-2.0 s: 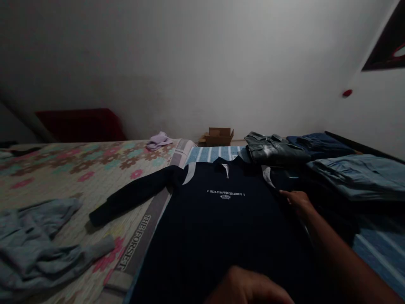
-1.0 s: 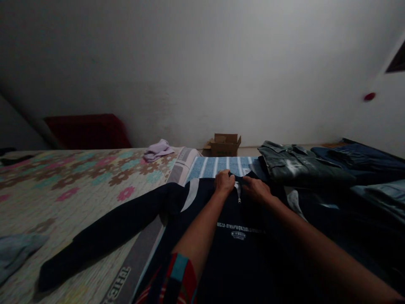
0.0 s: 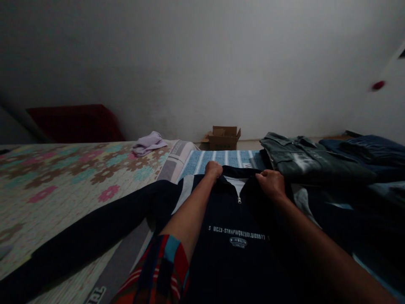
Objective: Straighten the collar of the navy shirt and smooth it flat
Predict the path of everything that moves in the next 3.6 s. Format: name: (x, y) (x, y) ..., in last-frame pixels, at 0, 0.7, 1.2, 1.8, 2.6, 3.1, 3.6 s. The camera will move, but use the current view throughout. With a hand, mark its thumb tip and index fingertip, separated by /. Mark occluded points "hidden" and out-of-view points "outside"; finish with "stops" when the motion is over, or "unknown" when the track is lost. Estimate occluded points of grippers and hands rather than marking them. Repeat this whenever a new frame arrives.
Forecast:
left hand: (220, 170)/(221, 169) (240, 173)/(245, 176) (252, 169)/(241, 173) (250, 169)/(243, 174) (252, 177)/(254, 178) (263, 172)/(259, 175) (259, 169)/(255, 170)
right hand: (257, 174)/(257, 178) (269, 188)/(262, 179) (268, 187)/(264, 174) (271, 190)/(262, 178) (268, 188)/(266, 179) (262, 185)/(259, 176) (263, 182)/(266, 169)

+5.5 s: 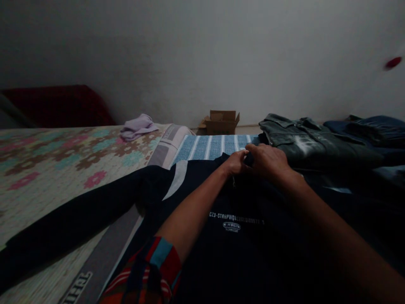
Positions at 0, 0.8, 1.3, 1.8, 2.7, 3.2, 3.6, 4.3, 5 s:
left hand: (253, 171)/(256, 160) (226, 150)/(225, 147) (220, 142)/(220, 143) (214, 155)/(214, 150) (211, 159)/(212, 152) (213, 162)/(211, 161) unknown

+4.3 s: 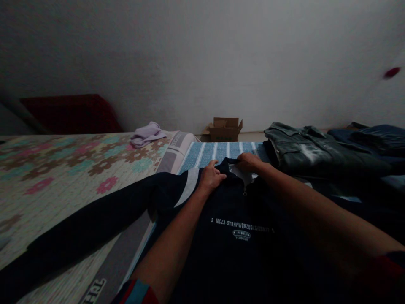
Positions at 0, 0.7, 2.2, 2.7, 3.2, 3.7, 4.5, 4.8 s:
left hand: (225, 177)/(221, 162) (224, 172)/(230, 172) (228, 164)/(226, 167) (229, 160)/(228, 158) (226, 170)/(234, 165) (246, 188)/(245, 183) (249, 198)/(247, 189) (247, 196)/(246, 190)
right hand: (236, 166)/(239, 167) (239, 166)/(240, 166) (231, 179)/(229, 177) (255, 171)/(252, 171) (262, 182)/(254, 179) (248, 162)/(243, 159) (237, 167)/(237, 166) (237, 166)/(235, 167)

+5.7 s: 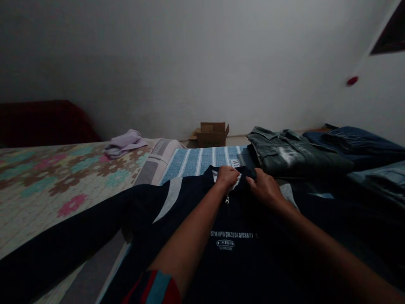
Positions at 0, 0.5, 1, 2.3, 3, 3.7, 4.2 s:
left hand: (239, 171)/(240, 172) (248, 171)/(248, 175) (252, 171)/(252, 177) (253, 178)/(249, 175) (249, 173)/(247, 176) (253, 181)/(247, 180) (253, 184)/(249, 180)
right hand: (248, 178)/(251, 175) (247, 178)/(249, 175) (249, 182)/(249, 177) (252, 185)/(246, 173) (250, 185)/(243, 178) (248, 176)/(247, 179) (246, 177)/(246, 183)

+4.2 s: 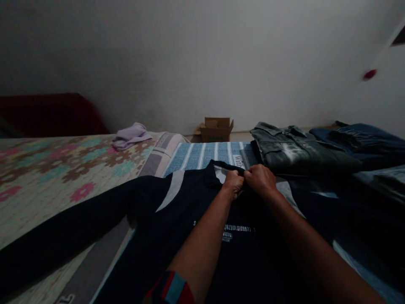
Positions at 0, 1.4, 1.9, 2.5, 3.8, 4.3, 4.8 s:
left hand: (253, 180)/(249, 176) (245, 171)/(242, 171) stops
right hand: (247, 173)/(246, 178) (248, 173)/(249, 176) (246, 174)/(248, 177) (246, 175)/(247, 177) (246, 175)/(247, 179) (238, 177)/(240, 174) unknown

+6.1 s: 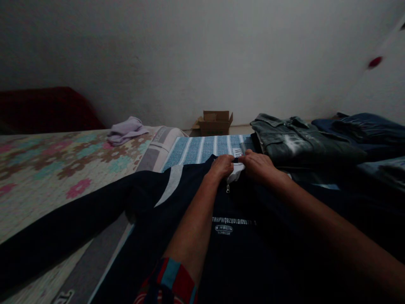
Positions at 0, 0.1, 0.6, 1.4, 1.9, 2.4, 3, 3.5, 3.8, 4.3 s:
left hand: (230, 166)/(235, 166) (228, 166)/(233, 168) (228, 165)/(233, 168) (228, 159)/(233, 161) (207, 167)/(211, 163) (210, 170)/(212, 164) (205, 172)/(212, 165) (212, 172)/(216, 165) (214, 174)/(217, 169) (221, 177)/(219, 173)
right hand: (245, 166)/(240, 167) (247, 172)/(239, 174) (246, 170)/(235, 172) (242, 177)/(238, 178) (246, 177)/(244, 177) (243, 178)/(242, 180) (223, 175)/(222, 176) (226, 177)/(224, 177) (247, 177)/(234, 176) (243, 178)/(232, 178)

